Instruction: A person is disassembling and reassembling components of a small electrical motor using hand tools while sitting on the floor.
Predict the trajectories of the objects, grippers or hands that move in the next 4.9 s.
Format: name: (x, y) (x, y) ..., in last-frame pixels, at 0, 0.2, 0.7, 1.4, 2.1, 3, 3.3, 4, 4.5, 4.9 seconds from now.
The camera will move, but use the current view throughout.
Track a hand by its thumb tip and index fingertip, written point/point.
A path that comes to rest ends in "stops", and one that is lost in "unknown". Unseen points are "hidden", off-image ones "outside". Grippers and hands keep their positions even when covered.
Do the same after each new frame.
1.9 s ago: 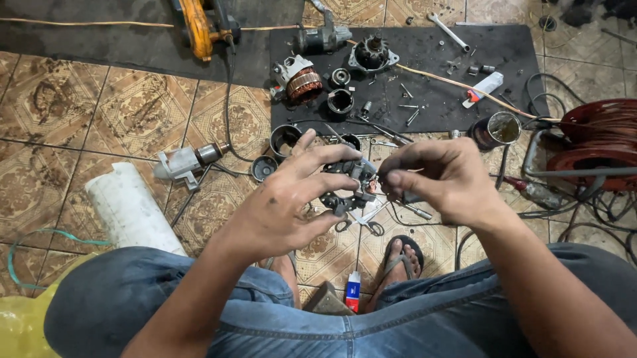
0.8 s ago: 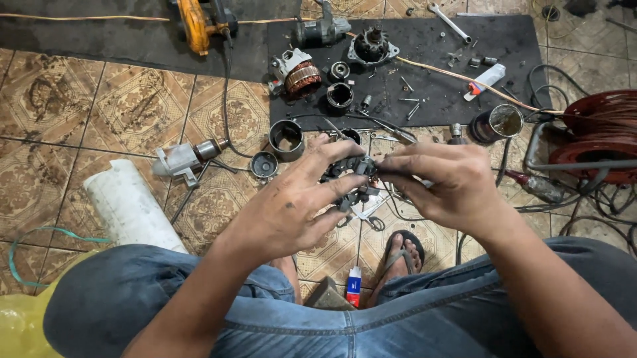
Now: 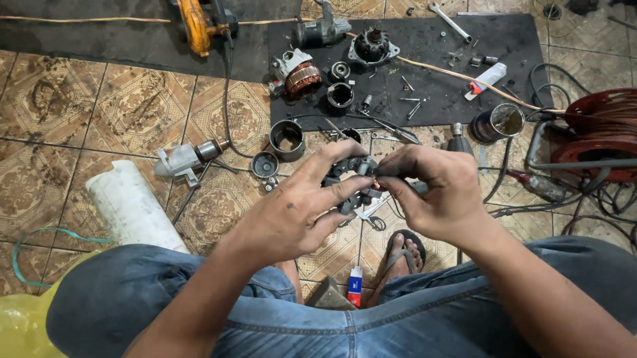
round metal brush holder plate: (351, 181) (353, 183) (352, 181) (356, 184) (360, 173) (304, 170) (297, 172) (302, 163) stops
blue-handled soldering iron: (340, 133) (340, 133) (340, 133) (340, 133) (340, 133) (326, 138) (327, 160) (330, 158) (335, 164) (338, 167)
red spool of solder wire: hidden hidden hidden hidden hidden (267, 163) (267, 163) (267, 163) (267, 170) (272, 175)
left hand: (337, 215)/(372, 181) (340, 215)/(374, 181) (338, 213)/(371, 177) (335, 217)/(376, 186) (349, 208)/(357, 158) (323, 194)/(304, 174) (315, 198)/(297, 180) (288, 228)/(290, 222) (299, 186)/(296, 186) (303, 177)/(303, 176)
right hand: (386, 182)/(388, 177) (388, 182)/(387, 176) (393, 181)/(387, 170) (389, 186)/(392, 178) (481, 147)/(470, 140) (357, 170)/(353, 156) (353, 184)/(351, 178) (355, 183)/(353, 177) (356, 188)/(354, 182) (360, 191)/(358, 183)

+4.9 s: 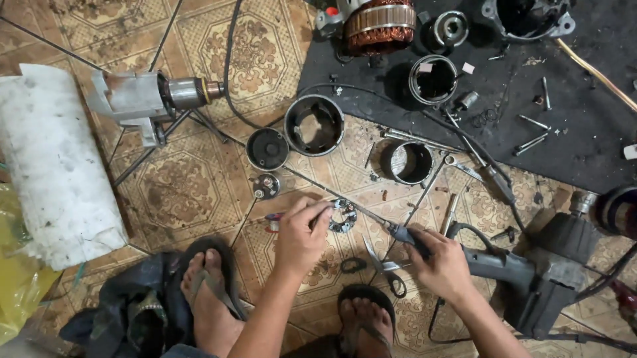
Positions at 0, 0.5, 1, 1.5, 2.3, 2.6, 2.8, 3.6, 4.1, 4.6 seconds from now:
blue-handled soldering iron: (399, 232) (400, 231) (399, 228) (400, 224) (368, 204) (357, 203) (357, 203) (402, 227) stops
left hand: (331, 211)/(332, 203) (334, 205)/(332, 200) (334, 206)/(332, 201) (334, 201)/(333, 200) (351, 235)/(334, 202) (352, 236)/(337, 201) (353, 234)/(337, 201) (335, 211)/(336, 206) (342, 211)/(345, 208) (344, 208)/(346, 206)
right hand: (410, 249)/(411, 228) (412, 249)/(411, 229) (413, 249)/(412, 227) (412, 242)/(411, 227) (361, 224)/(370, 225) (350, 217)/(356, 219) (349, 216)/(355, 220) (416, 246)/(414, 235) (415, 246)/(411, 231) (415, 244)/(413, 226)

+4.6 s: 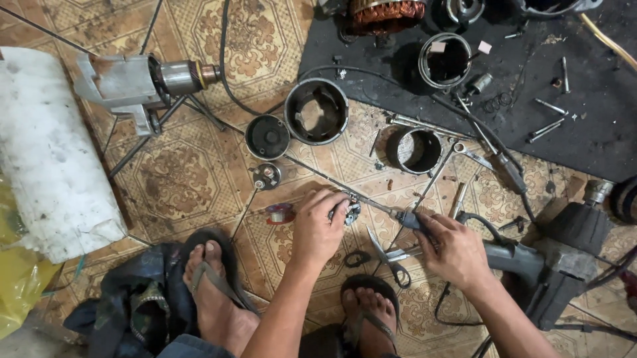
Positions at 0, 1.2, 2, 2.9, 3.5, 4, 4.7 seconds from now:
red spool of solder wire: (280, 213) (279, 215) (280, 216) (280, 217) (282, 216) (282, 216) (267, 219)
left hand: (347, 200)/(349, 198) (343, 203)/(342, 198) (344, 199)/(342, 195) (344, 197)/(342, 194) (345, 196)/(346, 196) (345, 196)/(347, 197) (324, 195)/(320, 182)

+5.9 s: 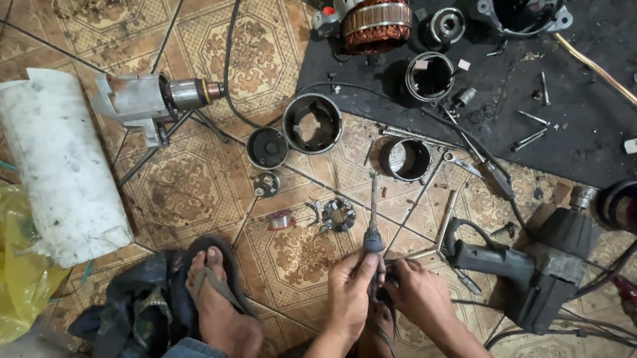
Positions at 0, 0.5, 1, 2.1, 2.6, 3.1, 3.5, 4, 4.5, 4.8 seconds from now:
blue-handled soldering iron: (373, 239) (382, 245) (383, 245) (384, 249) (380, 253) (373, 257) (369, 259) (368, 261) (375, 265) (384, 265)
black-handled scissors: (392, 272) (498, 197) (476, 195) (454, 191) (443, 189) (437, 180) (432, 189) (428, 189) (435, 194) (453, 203)
left hand: (376, 259)/(387, 252) (386, 264)/(393, 258) (388, 263)/(394, 262) (378, 264)/(399, 265) (371, 264)/(397, 272) (363, 269)/(388, 277) (364, 272)/(380, 282) (366, 272)/(380, 287) (370, 274)/(388, 290) (378, 268)/(399, 287)
right hand: (385, 283)/(400, 274) (515, 228)/(514, 212) (499, 214)/(496, 203) (483, 205)/(481, 189) (473, 199)/(471, 186) (470, 192)/(468, 180) (462, 196)/(459, 184) (458, 197)/(455, 183) (468, 206)/(465, 194) (491, 214)/(488, 200)

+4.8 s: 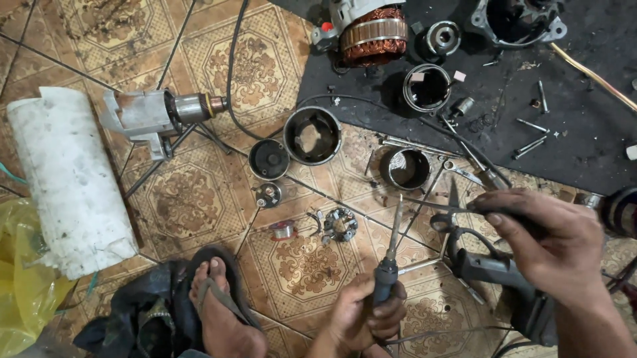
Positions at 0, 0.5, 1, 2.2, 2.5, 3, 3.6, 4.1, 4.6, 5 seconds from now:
blue-handled soldering iron: (386, 271) (391, 268) (402, 244) (410, 234) (408, 232) stops
black-handled scissors: (454, 210) (472, 195) (431, 210) stops
left hand: (380, 275)/(401, 294) (384, 278)/(406, 289) (404, 260)/(415, 256) (342, 200)/(340, 196) (344, 209)/(347, 205) stops
right hand: (491, 221)/(487, 207) (506, 217)/(503, 202) (417, 277)/(407, 262) (420, 249)/(422, 239) (419, 247)/(418, 235) (419, 248)/(418, 232) (419, 248)/(416, 230) (418, 248)/(416, 230) (419, 246)/(414, 227) (421, 243)/(414, 226)

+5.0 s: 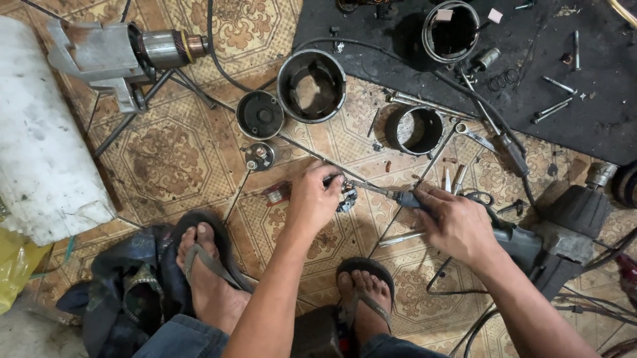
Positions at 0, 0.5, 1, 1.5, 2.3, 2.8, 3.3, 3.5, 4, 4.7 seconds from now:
red spool of solder wire: (278, 192) (277, 193) (279, 193) (279, 194) (262, 199) (259, 201) (272, 193) stops
left hand: (340, 180)/(341, 179) (342, 181)/(344, 179) (340, 181)/(341, 179) (343, 182)/(345, 182) (318, 176)/(315, 170) (316, 183)/(315, 180) (335, 176)/(331, 174) (336, 177)/(332, 175) stops
right hand: (419, 215)/(412, 196) (421, 211)/(415, 196) (417, 209)/(420, 205) stops

